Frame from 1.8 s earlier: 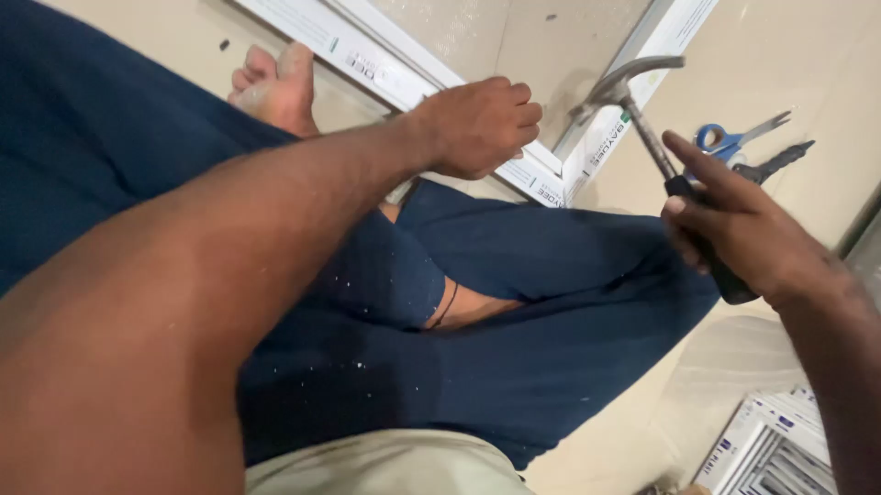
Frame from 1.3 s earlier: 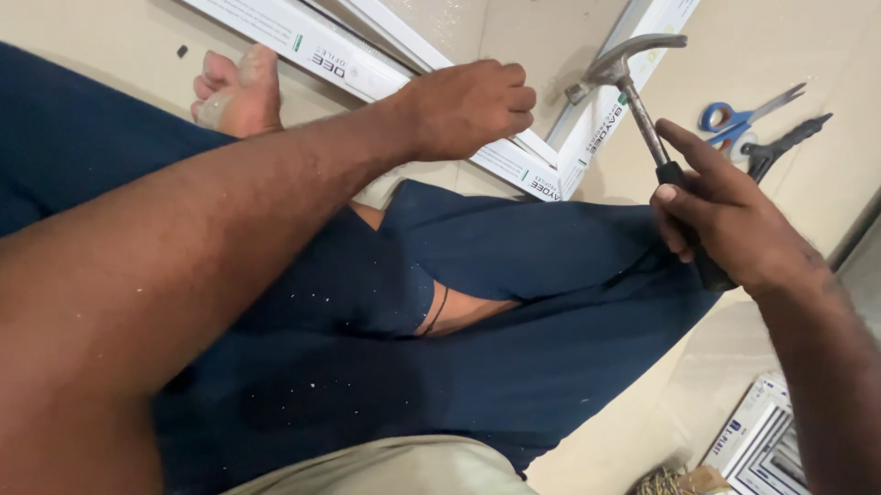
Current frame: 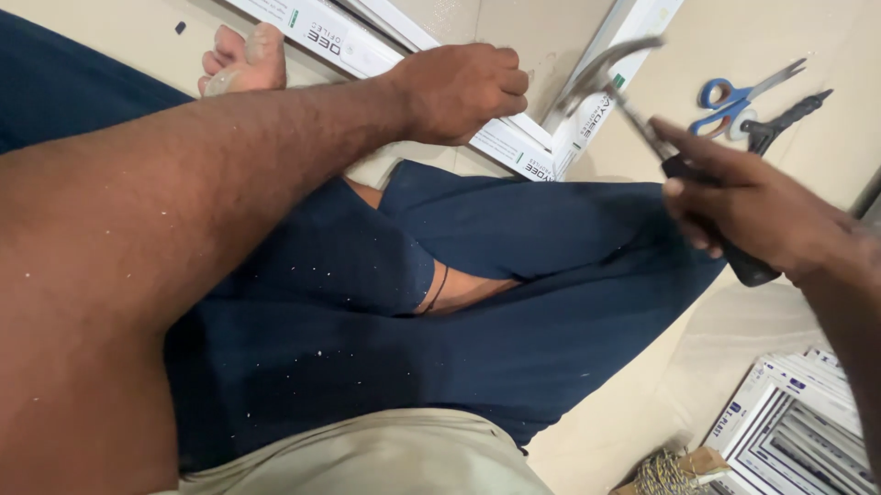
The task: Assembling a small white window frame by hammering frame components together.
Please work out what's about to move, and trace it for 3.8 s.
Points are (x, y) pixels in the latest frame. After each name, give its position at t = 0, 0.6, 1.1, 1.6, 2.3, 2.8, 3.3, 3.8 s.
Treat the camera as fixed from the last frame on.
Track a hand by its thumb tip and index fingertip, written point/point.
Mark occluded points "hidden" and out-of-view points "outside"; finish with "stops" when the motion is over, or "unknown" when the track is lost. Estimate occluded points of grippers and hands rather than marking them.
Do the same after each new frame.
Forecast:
claw hammer with black grip: (652, 144) (672, 151) (615, 189) (606, 126) (587, 123) (627, 39) outside outside
white glazing bead strip: (410, 36) (407, 30) (382, 30) (352, 49) (353, 43) (382, 36) (442, 54) (459, 36)
left hand: (494, 104)/(509, 107) (491, 105)/(504, 103) (482, 120)/(495, 120) (463, 133)/(485, 136) (458, 133)/(479, 138) (466, 137)/(484, 127) (542, 168)/(546, 159) (555, 154)/(559, 133)
right hand: (666, 188)/(658, 128) (690, 164)/(712, 94) (651, 208)/(661, 142) (613, 236)/(614, 193) (620, 247)/(616, 195) (664, 200)/(673, 134) outside outside

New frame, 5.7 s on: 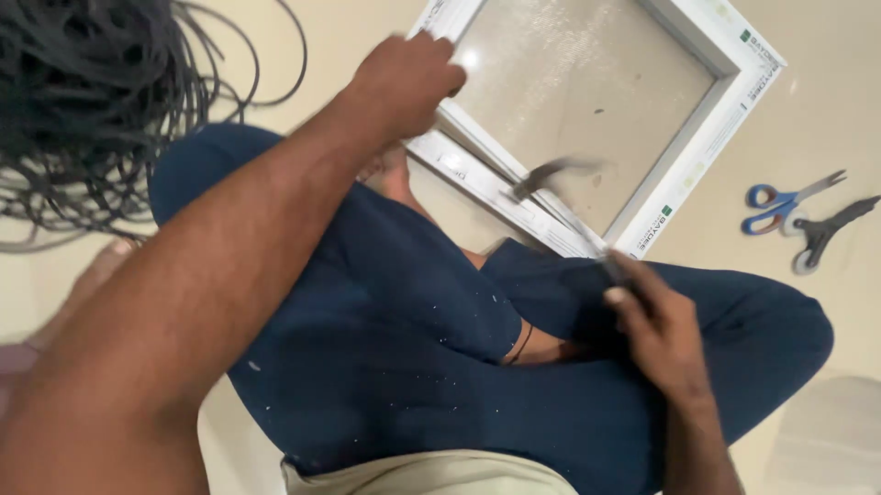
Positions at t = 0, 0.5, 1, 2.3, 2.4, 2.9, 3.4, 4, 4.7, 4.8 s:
claw hammer with black grip: (595, 243) (559, 253) (536, 236) (536, 236) (536, 236) (536, 236) (552, 257) (592, 242) (677, 217) (673, 218)
small white window frame: (585, 89) (585, 89) (585, 89) (655, 86) (660, 86) (666, 104) (679, 117) (683, 96) (708, 97) (697, 94)
white glazing bead strip: (512, 168) (554, 188) (566, 157) (588, 150) (598, 158) (593, 164) (617, 170) (612, 157) (624, 171) (623, 164)
left hand: (426, 105)/(439, 95) (497, 199)/(562, 161) (524, 177)/(573, 131) (554, 155)/(565, 111) (546, 117)/(554, 112) (530, 119)/(534, 107) (546, 122)/(548, 98) (557, 100)/(558, 88) (565, 134)/(566, 99) (564, 131)/(569, 92)
right hand: (613, 294)/(614, 251) (590, 248)/(575, 218) (591, 175)/(582, 141) (560, 181)/(595, 127) (568, 184)/(596, 134) (589, 179)/(611, 165) (511, 271)/(517, 244) (551, 254)/(555, 236) (635, 231)/(643, 214) (632, 232)/(638, 216)

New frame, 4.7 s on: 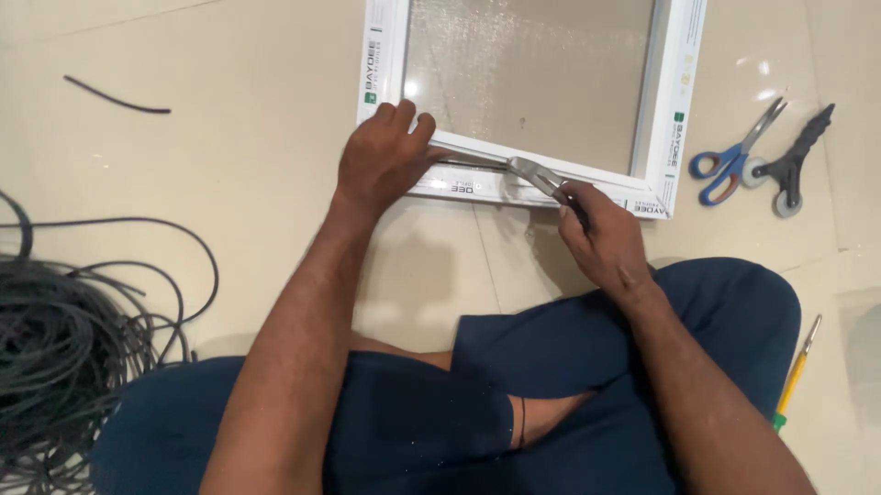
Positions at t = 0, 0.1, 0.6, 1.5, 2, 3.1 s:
white glazing bead strip: (520, 159) (515, 153) (512, 144) (518, 133) (519, 128) (522, 126)
left hand: (445, 156)/(422, 129) (442, 154)/(420, 122) (442, 146)/(419, 103) (449, 140)/(427, 99) (447, 129)/(419, 104) (451, 123)/(420, 100)

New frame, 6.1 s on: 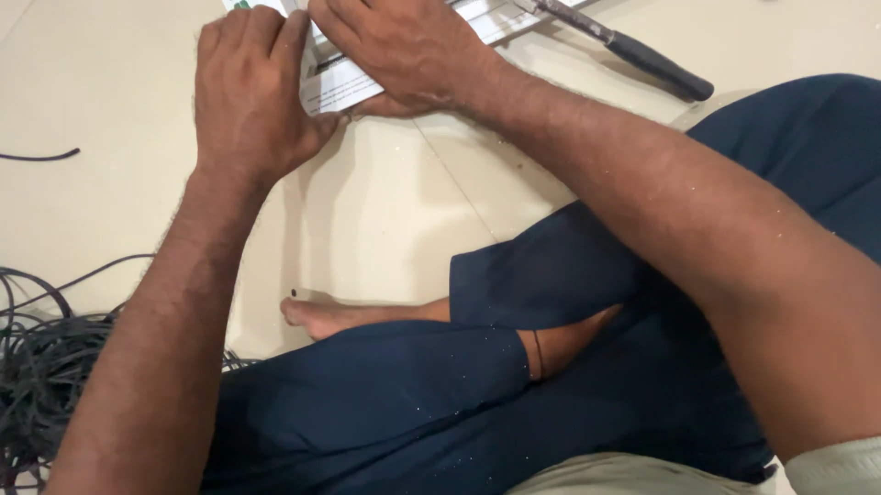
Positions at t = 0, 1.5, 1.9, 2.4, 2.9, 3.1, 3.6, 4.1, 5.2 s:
claw hammer with black grip: (606, 37) (606, 37) (606, 37) outside outside outside outside (680, 16) (680, 16)
white glazing bead strip: (427, 21) (405, 24) outside outside outside outside (236, 103) (302, 123) (430, 124)
left hand: (329, 113)/(299, 29) (329, 110)/(299, 30) (313, 70)/(300, 18) outside (33, 35)/(83, 46) (287, 125)/(282, 86) (400, 159)/(335, 106) (292, 139)/(289, 134) (416, 167)/(393, 122)

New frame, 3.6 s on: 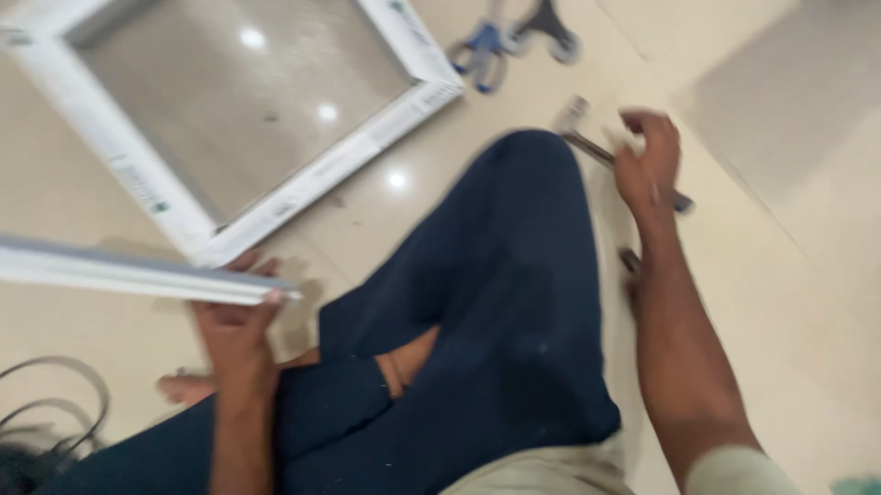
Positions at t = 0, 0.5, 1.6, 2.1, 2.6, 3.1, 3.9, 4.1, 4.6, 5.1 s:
claw hammer with black grip: (613, 162) (450, 182) (450, 182) (450, 182) (450, 182) (450, 182) (450, 182) (450, 182) (402, 135) (385, 88)
small white window frame: (234, 89) (234, 89) (234, 89) (234, 89) (234, 89) (234, 89) (25, 219) outside stops
white glazing bead strip: (138, 275) (199, 281) (297, 281) (178, 375) stops
wooden-handled chisel: hidden (659, 328) hidden outside outside (71, 446) outside outside (108, 389) (136, 389)
left hand: (284, 294)/(227, 264) (189, 294)/(186, 291) (300, 299)/(276, 269) outside outside (146, 369)/(99, 355) (76, 317)/(11, 310) (54, 370)/(9, 359) (182, 353)/(141, 339) (203, 352)/(157, 320)
right hand: (624, 148)/(621, 118) (709, 207)/(714, 190) unknown

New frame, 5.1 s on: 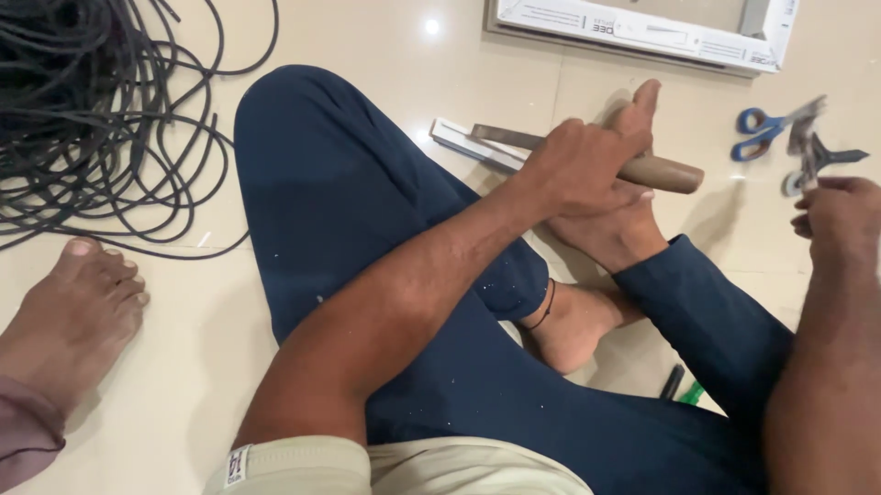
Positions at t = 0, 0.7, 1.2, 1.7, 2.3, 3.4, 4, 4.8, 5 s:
claw hammer with black grip: (812, 199) (803, 253) (765, 260) (777, 271) (820, 314) (808, 315) (798, 296) (734, 269) (788, 276)
wooden-handled chisel: (589, 157) (619, 151) (632, 182) (633, 178) (634, 170) (625, 165) (619, 178) (598, 174) (600, 171)
left hand: (643, 196)/(644, 139) (670, 182)/(688, 114) (667, 192)/(702, 135) (670, 191)/(692, 148) (671, 194)/(665, 171) (661, 181)/(676, 149) (659, 197)/(665, 168) (634, 181)/(643, 162) (632, 185)/(645, 160)
right hand: (813, 187)/(826, 180) (792, 284)/(807, 256) (729, 306)/(779, 254) (758, 309)/(789, 268) (798, 330)/(862, 305) (775, 327)/(850, 304) (767, 318)/(835, 278) (738, 309)/(789, 258) (753, 300)/(812, 258)

